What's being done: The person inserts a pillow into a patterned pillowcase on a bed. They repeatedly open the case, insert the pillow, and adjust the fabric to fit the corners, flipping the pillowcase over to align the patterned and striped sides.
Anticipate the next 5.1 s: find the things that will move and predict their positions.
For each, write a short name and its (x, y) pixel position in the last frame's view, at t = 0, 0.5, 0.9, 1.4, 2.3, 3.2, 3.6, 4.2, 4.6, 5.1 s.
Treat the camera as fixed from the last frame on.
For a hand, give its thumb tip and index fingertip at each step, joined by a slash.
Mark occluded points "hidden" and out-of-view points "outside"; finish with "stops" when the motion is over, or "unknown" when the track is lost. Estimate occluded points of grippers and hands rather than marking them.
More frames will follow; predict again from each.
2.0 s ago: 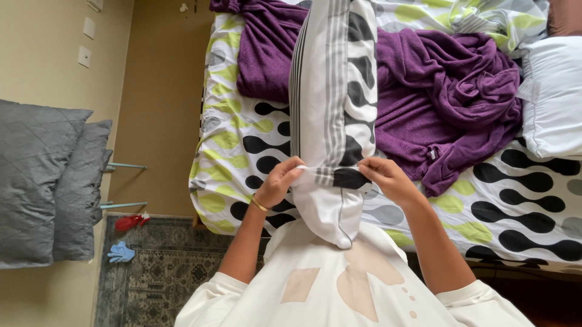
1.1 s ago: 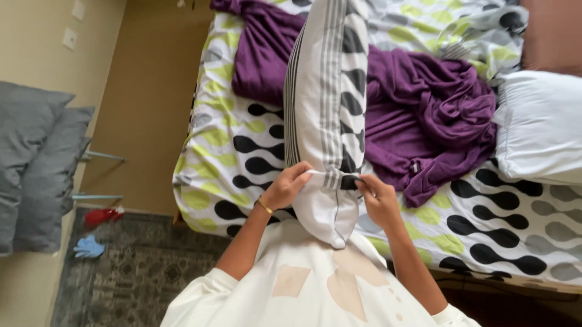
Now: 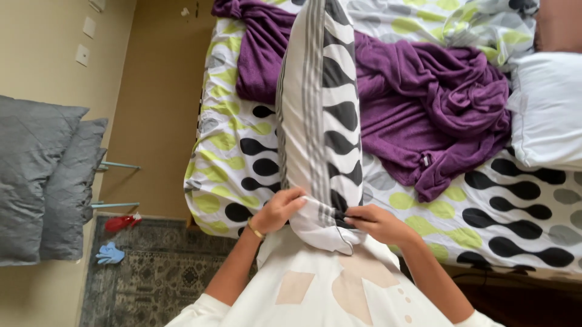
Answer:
pillow in patterned and striped pillowcase: (320, 118) (325, 122) (332, 120) (339, 116) (339, 111) (333, 116) (331, 115) (328, 107) (325, 76) (325, 64)
left hand: (302, 199)/(307, 205) (311, 203)/(313, 212) (313, 226)/(320, 229) (318, 233)/(330, 232) (312, 183)/(315, 189) (309, 206)/(314, 204) (309, 200)/(311, 209) (327, 208)/(307, 205) (318, 118)/(321, 119) (274, 142)/(276, 138)
right hand: (354, 222)/(342, 219) (348, 231)/(344, 237) (359, 209)/(355, 216) (359, 209)/(353, 208) (358, 204)/(353, 194) (350, 221)/(341, 226) (348, 224)/(339, 226) (346, 205)/(345, 193) (301, 140)/(315, 159) (309, 141)/(300, 128)

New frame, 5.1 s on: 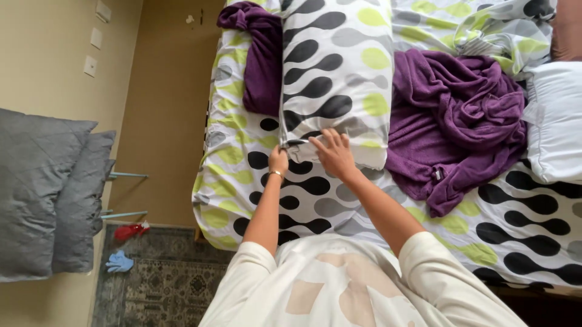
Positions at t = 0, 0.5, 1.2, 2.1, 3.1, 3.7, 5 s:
pillow in patterned and striped pillowcase: (336, 73) (340, 70) (335, 72) (340, 92) (335, 89) (326, 77) (345, 78)
left hand: (284, 150)/(286, 147) (300, 146)/(299, 156) (286, 142)/(286, 139) (295, 192)/(302, 186) (298, 179)/(291, 179) (302, 118)/(293, 132) (297, 146)/(299, 145)
right hand: (319, 150)/(311, 138) (350, 138)/(355, 128) (346, 140)/(344, 141) (352, 159)/(344, 154) (385, 176)/(398, 152) (383, 118)/(385, 107) (332, 158)/(330, 159)

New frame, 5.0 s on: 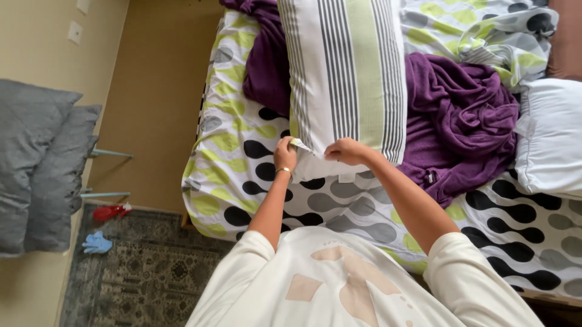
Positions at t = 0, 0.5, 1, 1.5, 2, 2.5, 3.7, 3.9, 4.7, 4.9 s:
pillow in patterned and striped pillowcase: (346, 77) (342, 80) (344, 88) (347, 85) (349, 86) (344, 87) (343, 100) (344, 91) (343, 103) (338, 108)
left hand: (292, 142)/(295, 141) (283, 162)/(290, 159) (291, 183)/(294, 179) (293, 178)/(296, 176) (288, 168)/(287, 166) (281, 161)/(286, 153) (285, 183)/(290, 178) (282, 176)/(287, 173) (285, 194)/(294, 193) (278, 200)/(286, 200)
right hand: (328, 156)/(325, 157) (331, 163)/(326, 165) (331, 174)/(331, 176) (338, 168)/(323, 144) (336, 169)/(334, 149) (343, 166)/(347, 169) (345, 178)/(342, 182) (345, 153)/(340, 155) (354, 184)/(362, 190) (350, 207)/(348, 208)

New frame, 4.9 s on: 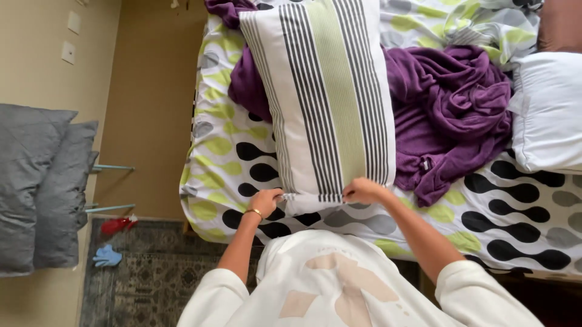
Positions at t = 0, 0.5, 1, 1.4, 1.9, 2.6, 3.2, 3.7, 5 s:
pillow in patterned and striped pillowcase: (326, 102) (336, 127) (341, 144) (336, 141) (331, 117) (332, 46) (327, 41) (326, 46) (321, 61)
left hand: (273, 199)/(282, 198) (274, 168)/(270, 168) (284, 100)/(281, 103) (276, 107)/(277, 109) (278, 120)/(270, 119) (299, 81)/(295, 70) (299, 108)/(304, 87) (298, 114)/(309, 116) (293, 146)/(298, 148)
right hand: (346, 200)/(345, 201) (321, 192)/(317, 191) (404, 92)/(406, 97) (396, 107)/(393, 106) (389, 114)/(381, 111) (376, 82)/(383, 82) (364, 110)/(360, 108) (364, 130)/(355, 128) (352, 154)/(344, 150)

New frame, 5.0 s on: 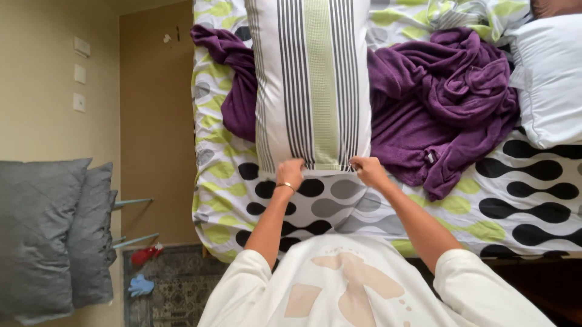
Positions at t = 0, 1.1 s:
pillow in patterned and striped pillowcase: (313, 80) (325, 91)
left hand: (297, 168)/(303, 169) (274, 141)/(258, 146)
right hand: (359, 168)/(350, 166) (357, 142)/(358, 143)

